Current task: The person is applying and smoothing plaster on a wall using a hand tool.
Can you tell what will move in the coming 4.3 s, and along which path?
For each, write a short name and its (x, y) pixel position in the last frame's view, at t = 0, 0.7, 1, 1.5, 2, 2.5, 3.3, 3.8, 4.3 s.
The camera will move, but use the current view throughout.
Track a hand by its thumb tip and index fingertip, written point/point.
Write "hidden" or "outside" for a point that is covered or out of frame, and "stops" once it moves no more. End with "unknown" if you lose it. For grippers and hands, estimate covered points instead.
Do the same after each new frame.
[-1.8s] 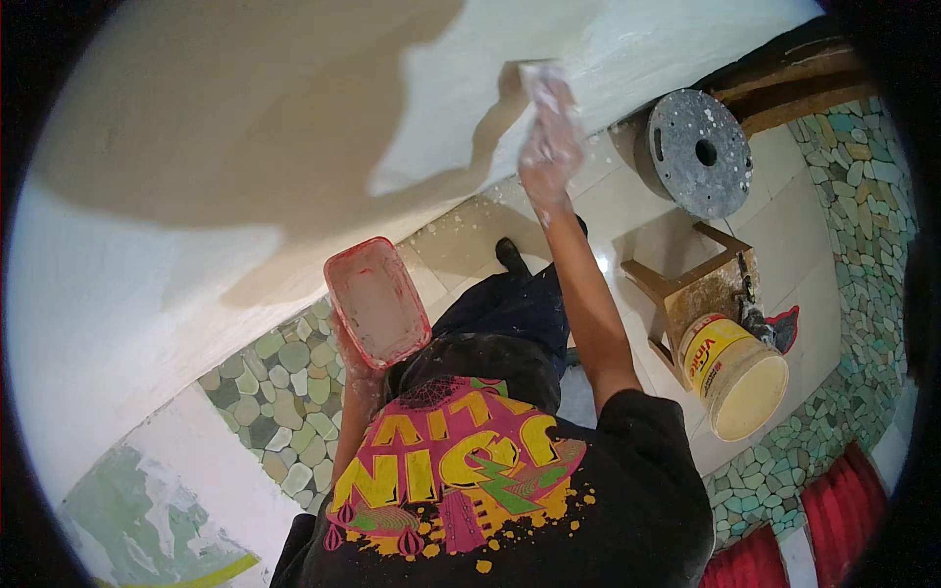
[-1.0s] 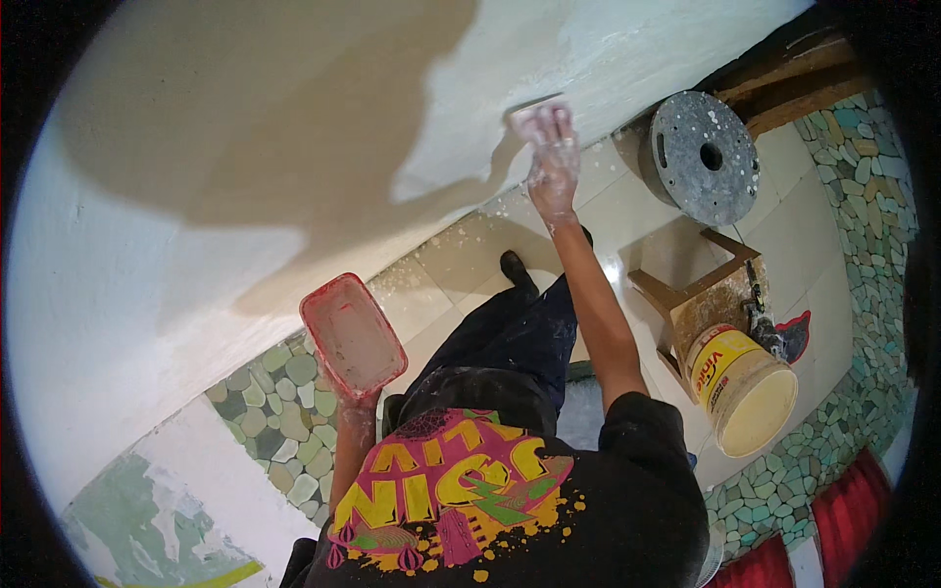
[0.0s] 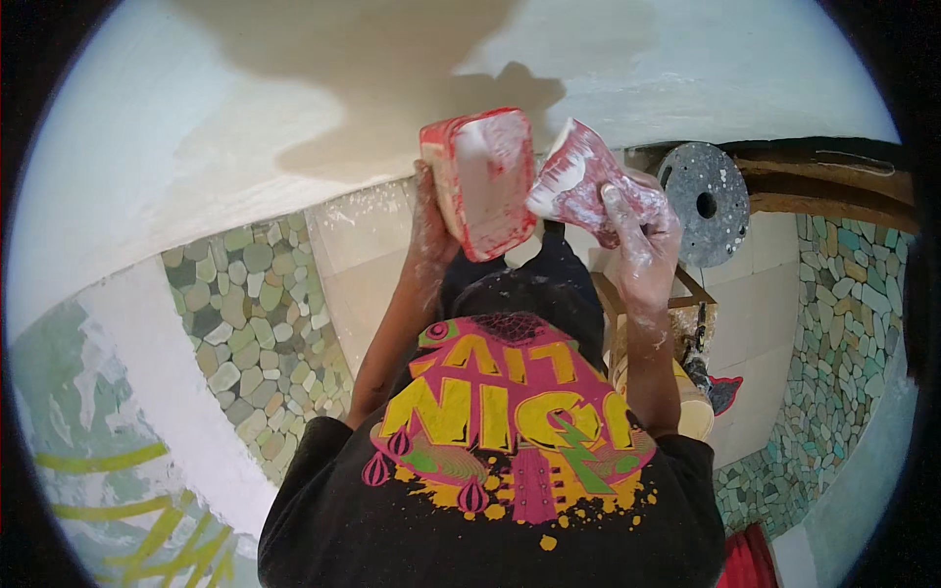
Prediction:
red plastic plaster tub: (481, 182) (496, 162) (513, 144) (536, 158) (549, 154) (482, 159) (450, 205) (436, 218) (445, 209)
red plaster scraper: (576, 179) (574, 193) (596, 222) (562, 236) (553, 211) (572, 253) (576, 106) (614, 83) (655, 113)
left hand: (407, 163)/(460, 145) (428, 165)/(473, 125) (460, 171)/(481, 155) (463, 172)/(482, 130) (478, 187)/(498, 125) (445, 201)/(480, 168) (422, 210)/(442, 185) (407, 226)/(422, 197) (415, 216)/(431, 190)
right hand: (610, 193)/(610, 173) (603, 236)/(590, 179) (614, 260)/(605, 210) (582, 255)/(565, 217) (573, 258)/(572, 193) (609, 297)/(595, 262) (597, 124)/(587, 111) (625, 94)/(625, 85) (663, 126)/(665, 116)

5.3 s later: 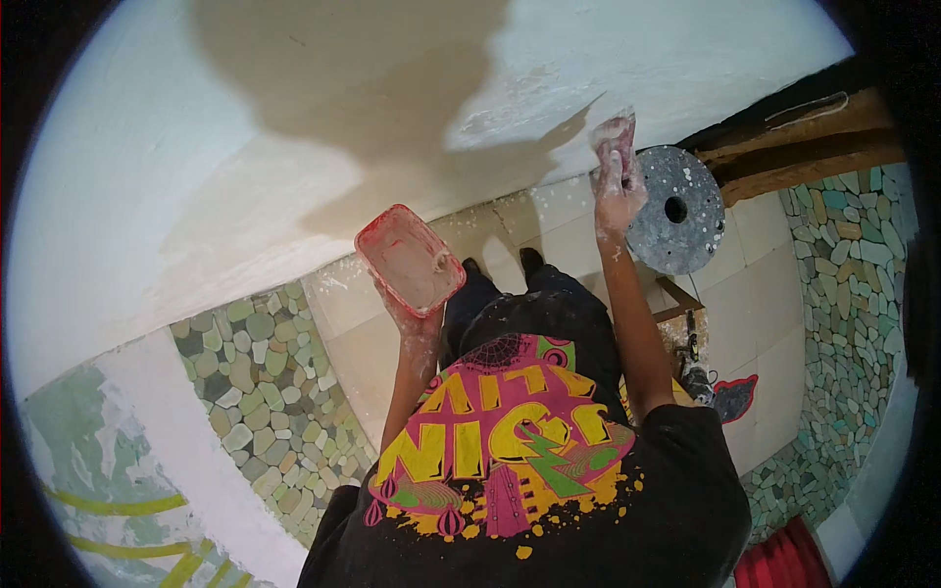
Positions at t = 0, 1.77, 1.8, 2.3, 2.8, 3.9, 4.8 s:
red plastic plaster tub: (409, 260) (454, 224) (460, 222) (455, 229) (457, 222) (501, 183) (439, 241)
red plaster scraper: (615, 138) (488, 219) (496, 220) (503, 242) (514, 202) (579, 73) (588, 118)
left hand: (378, 271)/(395, 245) (393, 224)/(424, 200) (398, 223)/(427, 201) (401, 225)/(446, 205) (407, 217)/(458, 195) (452, 189)/(502, 172) (405, 244)/(445, 226)
right hand: (608, 151)/(612, 138) (499, 235)/(489, 213) (500, 237)/(491, 217) (523, 241)/(510, 227) (544, 211)/(535, 198) (579, 109)/(587, 90) (599, 158)/(595, 129)

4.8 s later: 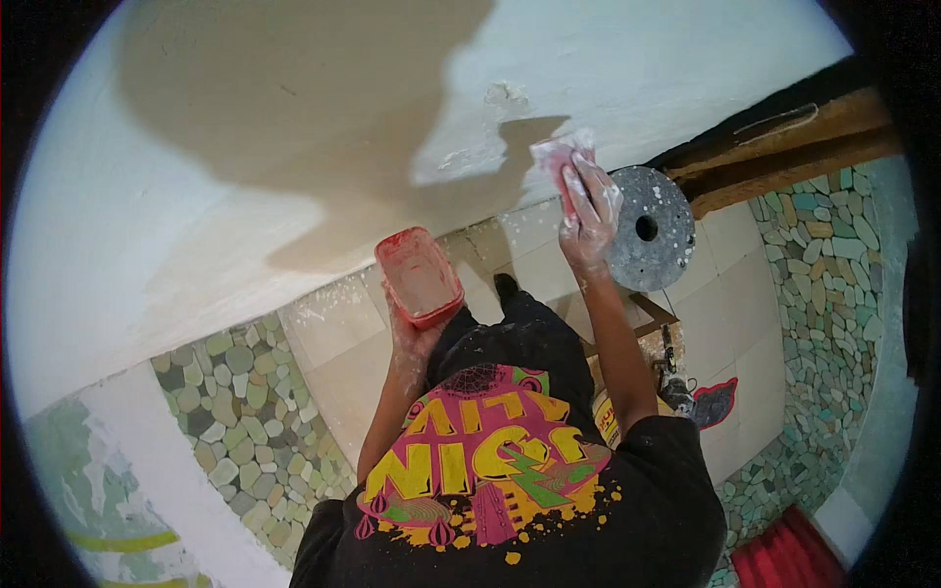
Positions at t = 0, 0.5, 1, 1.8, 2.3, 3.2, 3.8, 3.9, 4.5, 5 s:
red plastic plaster tub: (419, 276) (398, 283) (405, 274) (356, 296) (322, 310) (339, 298) (339, 311) (338, 304) (350, 291) (357, 293)
red plaster scraper: (565, 156) (590, 121) (582, 164) (451, 156) (544, 111) (486, 146) (467, 176) (481, 173) (493, 151) (470, 155)
left hand: (385, 281)/(424, 261) (367, 286)/(402, 268) (372, 278)/(409, 260) (333, 305)/(359, 286) (303, 319)/(326, 304) (311, 306)/(345, 288) (319, 318)/(346, 300) (317, 313)/(345, 294) (325, 302)/(356, 285) (334, 301)/(366, 283)
right hand: (575, 195)/(572, 167) (580, 148)/(582, 128) (587, 172)/(593, 168) (483, 181)/(466, 148) (543, 134)/(555, 113) (500, 175)/(500, 147) (478, 191)/(484, 166) (485, 197)/(487, 173) (507, 177)/(501, 152) (493, 179)/(483, 149)

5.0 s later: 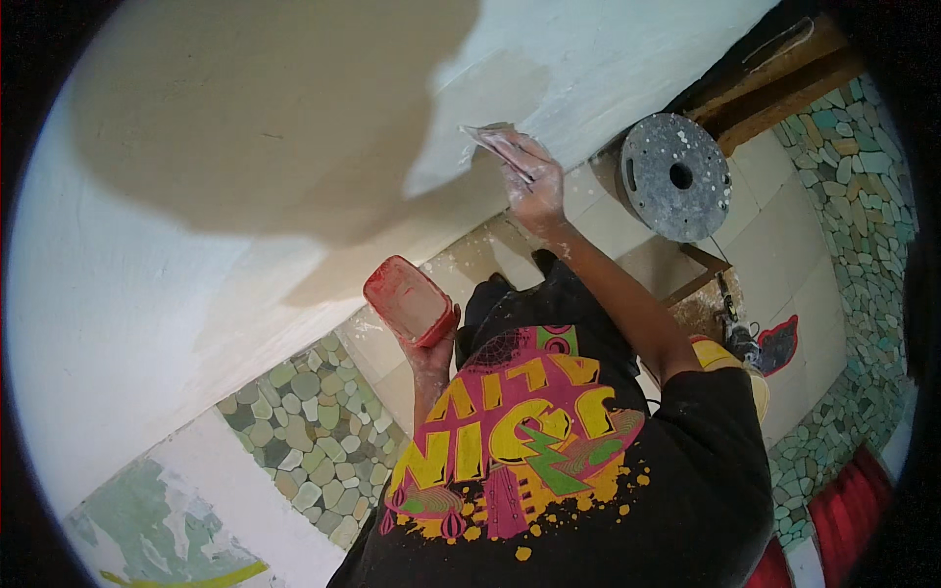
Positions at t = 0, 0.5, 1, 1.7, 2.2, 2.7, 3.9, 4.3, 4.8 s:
red plastic plaster tub: (409, 301) (414, 304) (412, 301) (417, 303) (413, 301) (410, 299) (383, 329) (365, 331) (354, 345)
red plaster scraper: (488, 143) (489, 118) (441, 138) (435, 160) (427, 146) (486, 107) (528, 144) (438, 206) (534, 131)
right hand: (518, 161)/(500, 133) (510, 141)/(497, 106) (467, 162)/(447, 126) (462, 185)/(438, 147) (459, 179)/(443, 137) (500, 146)/(482, 98) (537, 163)/(529, 139) (461, 217)/(447, 197) (530, 161)/(533, 137)

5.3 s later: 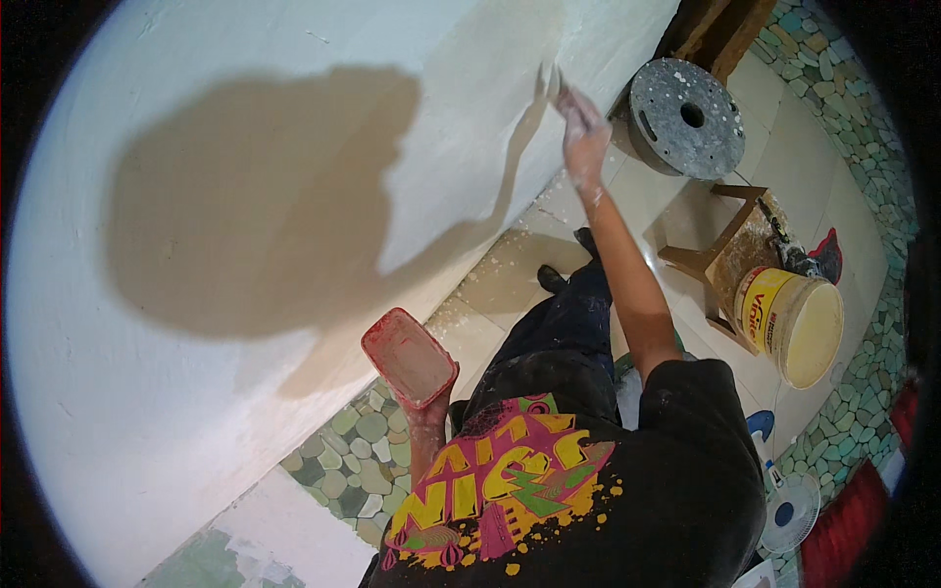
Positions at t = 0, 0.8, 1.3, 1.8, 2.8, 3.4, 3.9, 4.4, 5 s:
red plastic plaster tub: (409, 357) (404, 350) (409, 355) (402, 363) (402, 368) (407, 357) (411, 356) (414, 354) (427, 333)
red plaster scraper: (559, 88) (503, 130) (516, 142) (537, 119) (544, 129) (526, 128) (502, 156) (531, 115) (510, 155)
right hand: (564, 108)/(560, 89) (522, 145)/(511, 124) (514, 171)/(512, 140) (542, 142)/(541, 122) (552, 150)/(547, 125) (539, 153)/(535, 127) (522, 164)/(514, 149) (544, 131)/(539, 113) (521, 166)/(511, 139)

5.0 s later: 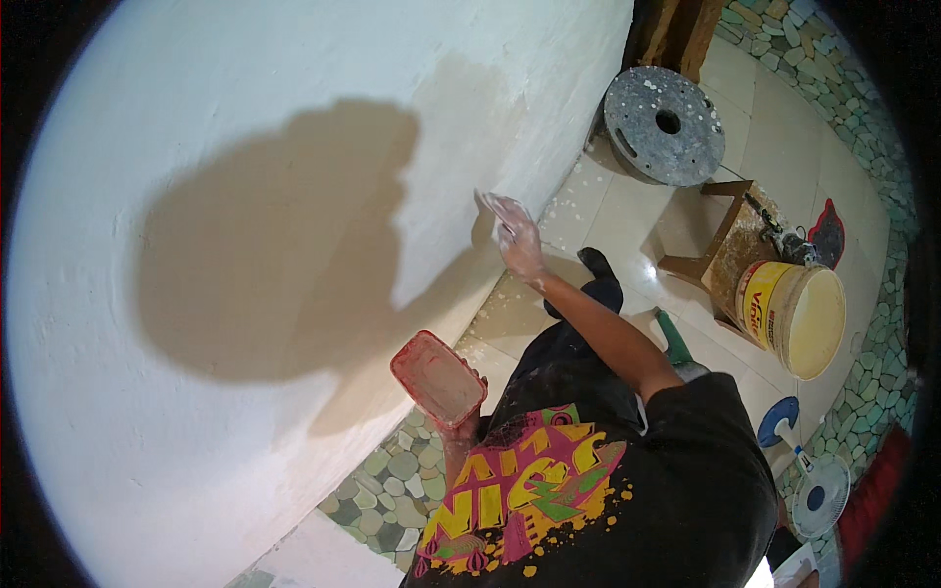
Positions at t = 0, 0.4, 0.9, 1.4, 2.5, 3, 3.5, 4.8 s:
red plastic plaster tub: (438, 379) (440, 375) (446, 364) (460, 339) (480, 339) (462, 332) (465, 330) (468, 339)
red plaster scraper: (493, 207) (529, 116) (555, 92) (538, 150) (506, 167) (489, 146) (520, 82) (546, 109)
left hand: (416, 388)/(440, 361) (421, 384)/(442, 358) (428, 374)/(451, 344) (436, 347)/(465, 320) (460, 353)/(480, 321) (443, 342)/(465, 312) (442, 344)/(465, 310) (454, 348)/(477, 315)
right hand: (505, 216)/(491, 192) (534, 134)/(534, 115) (557, 123)/(551, 93) (543, 170)/(535, 143) (517, 184)/(498, 153) (508, 168)/(494, 128) (529, 112)/(515, 74) (547, 136)/(533, 96)

